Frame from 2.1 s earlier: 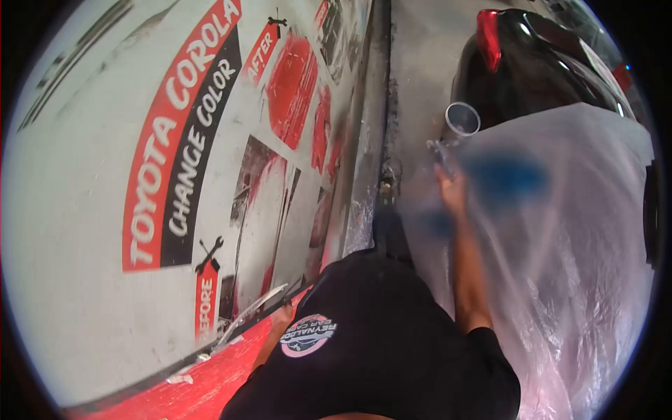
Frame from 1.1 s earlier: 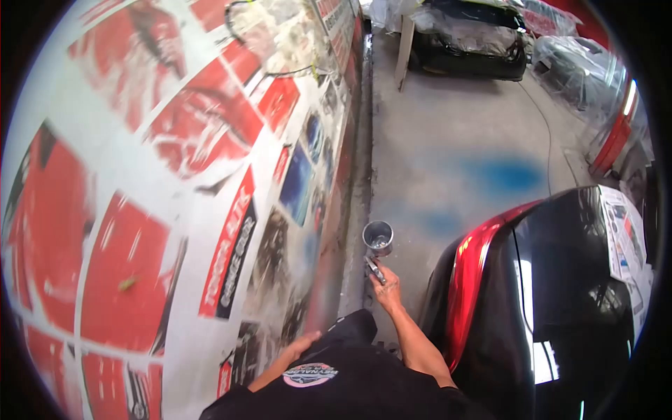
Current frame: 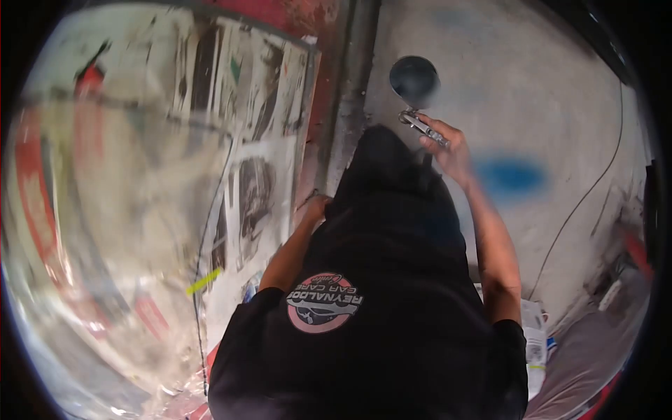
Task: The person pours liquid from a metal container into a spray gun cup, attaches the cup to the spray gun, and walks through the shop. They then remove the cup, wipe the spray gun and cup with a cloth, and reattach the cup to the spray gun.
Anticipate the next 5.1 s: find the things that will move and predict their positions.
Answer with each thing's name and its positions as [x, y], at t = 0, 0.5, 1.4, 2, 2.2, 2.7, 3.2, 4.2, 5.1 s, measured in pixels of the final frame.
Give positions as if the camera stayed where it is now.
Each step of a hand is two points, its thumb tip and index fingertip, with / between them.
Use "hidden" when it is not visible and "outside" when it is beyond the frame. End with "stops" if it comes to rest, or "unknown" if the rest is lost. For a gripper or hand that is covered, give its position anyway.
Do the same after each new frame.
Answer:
spray gun with metal cup: [415, 102] outside hidden hidden hidden hidden hidden hidden hidden
left hand: [330, 202]/[333, 197] outside outside unknown
right hand: [422, 138]/[421, 115] outside unknown

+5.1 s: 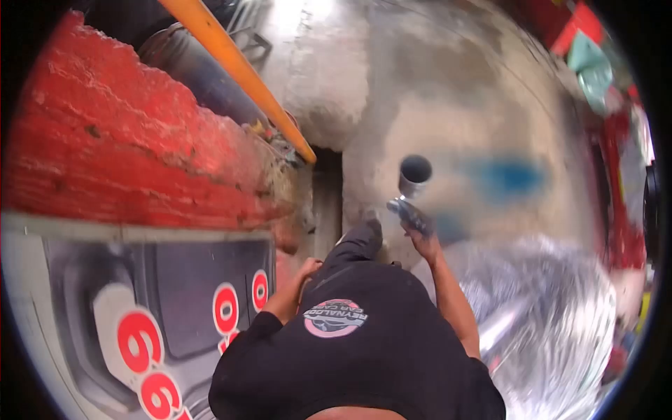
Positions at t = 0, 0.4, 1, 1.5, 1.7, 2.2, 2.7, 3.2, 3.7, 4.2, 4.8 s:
spray gun with metal cup: [411, 190] [386, 54] outside outside outside outside outside outside outside outside outside
left hand: [322, 262]/[324, 261] [333, 100]/[336, 103] [319, 78]/[322, 81] outside/[283, 1] outside outside outside outside outside outside outside
right hand: [403, 225]/[404, 208] [389, 76]/[384, 67] outside outside outside outside outside outside outside outside outside

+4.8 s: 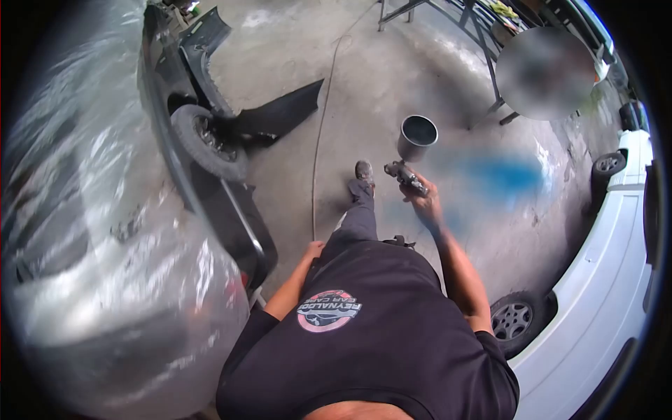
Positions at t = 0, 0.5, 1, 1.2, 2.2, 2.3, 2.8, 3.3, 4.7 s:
spray gun with metal cup: [413, 153] [422, 40] outside outside outside outside outside outside outside
left hand: [327, 245]/[326, 244] [330, 93]/[329, 100] [332, 42]/[334, 46] [321, 44]/[322, 48] outside outside outside outside outside
right hand: [407, 188]/[403, 171] [418, 61]/[416, 52] outside outside outside outside outside outside outside

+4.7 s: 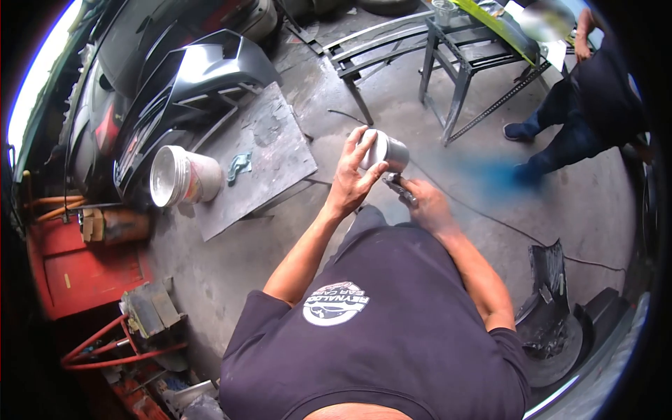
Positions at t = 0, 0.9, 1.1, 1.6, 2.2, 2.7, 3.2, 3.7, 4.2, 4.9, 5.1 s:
spray gun with metal cup: [393, 160] [413, 173] [406, 172] [388, 164] [315, 152] [299, 156] [296, 155] [335, 157] [368, 171] [382, 179] [385, 184]
round white cup lid: [369, 149] [401, 164] [389, 162] [383, 141] [317, 136] [304, 144] [313, 148] [325, 153] hidden hidden hidden
light blue cloth: [239, 167] [239, 167] [239, 167] [239, 167] [239, 167] [243, 159] [266, 134] [317, 125] [364, 150] [379, 156] [387, 164]
left hand: [386, 167]/[375, 133] [403, 141]/[404, 142] [377, 135]/[380, 126] [331, 191]/[336, 189] [249, 174]/[244, 168] [239, 166]/[239, 164] [261, 139]/[260, 130] [308, 131]/[308, 113] [352, 145]/[357, 139] [370, 150]/[375, 146] [377, 174]/[387, 163]
right hand: [410, 201]/[397, 179] [423, 211]/[414, 189] [417, 206]/[409, 186] [395, 200]/[389, 180] [317, 177]/[311, 160] [302, 173]/[298, 159] [304, 176]/[297, 162] [350, 194]/[338, 171] [376, 210]/[367, 186] [385, 215]/[381, 194] [382, 217]/[379, 196]

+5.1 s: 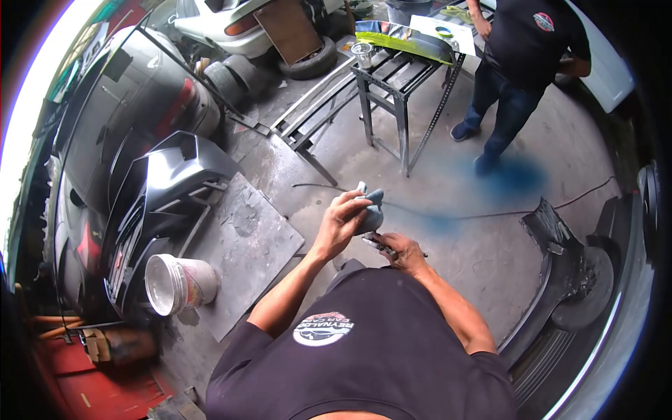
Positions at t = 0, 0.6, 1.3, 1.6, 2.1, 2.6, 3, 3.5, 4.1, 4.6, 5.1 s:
spray gun with metal cup: [373, 224] [384, 225] [386, 223] [383, 219] [380, 223] [356, 232] [314, 243] [266, 244] [264, 256] [266, 267] [265, 272]
round white cup lid: hidden hidden hidden [364, 220] [357, 229] [335, 243] [296, 252] [255, 260] [256, 273] [260, 285] [260, 288]
light blue cloth: [370, 204] [377, 198] [381, 206] [367, 198] [361, 202] [318, 246] [278, 243] [221, 237] [220, 250] [230, 249] [231, 253]
left hand: [364, 215]/[369, 203] [381, 229]/[382, 204] [376, 213]/[380, 206] [353, 194]/[358, 193] [346, 201]/[349, 199] [319, 244]/[318, 234] [286, 252]/[285, 243] [217, 241]/[223, 235] [216, 253]/[225, 248] [228, 254]/[236, 248] [232, 254]/[238, 250]
right hand: [381, 253]/[372, 236] [389, 256]/[381, 239] [401, 251]/[390, 236] [403, 251]/[390, 236] [405, 251]/[392, 237] [384, 255]/[369, 245] [340, 259]/[321, 249] [286, 258]/[271, 248] [273, 267]/[266, 257] [276, 269]/[268, 262] [274, 273]/[266, 267]

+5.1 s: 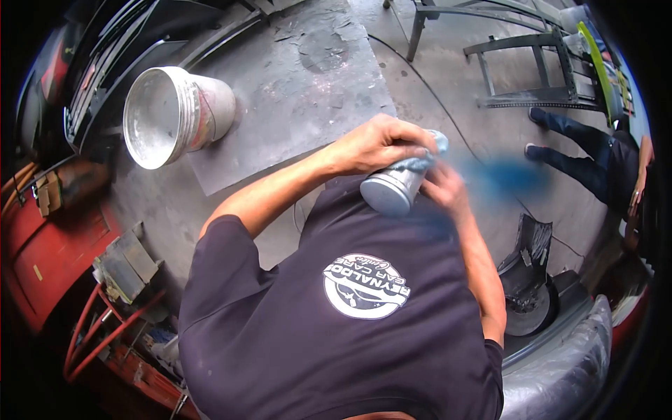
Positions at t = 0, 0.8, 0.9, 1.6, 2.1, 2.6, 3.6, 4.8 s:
spray gun with metal cup: [405, 178] [415, 167] [412, 165] [402, 170] [415, 172] [411, 179] [406, 174] [419, 165]
round white cup lid: [384, 196] [393, 194] [390, 193] [380, 191] [396, 196] [388, 206] [390, 204] [405, 198]
light blue cloth: [422, 156] [394, 154] [393, 154] [413, 138] [392, 157] [378, 181] [353, 179] [379, 166]
left hand: [420, 156]/[431, 155] [375, 169]/[391, 162] [380, 161]/[395, 156] [409, 147]/[420, 140] [377, 167]/[393, 159] [387, 182]/[394, 176] [361, 178]/[365, 169] [378, 163]/[388, 154]
right hand: [419, 187]/[417, 177] [427, 182]/[423, 168] [426, 179]/[421, 166] [424, 174]/[417, 163] [422, 181]/[421, 171] [421, 189]/[418, 179] [419, 190]/[416, 179] [421, 177]/[419, 166]

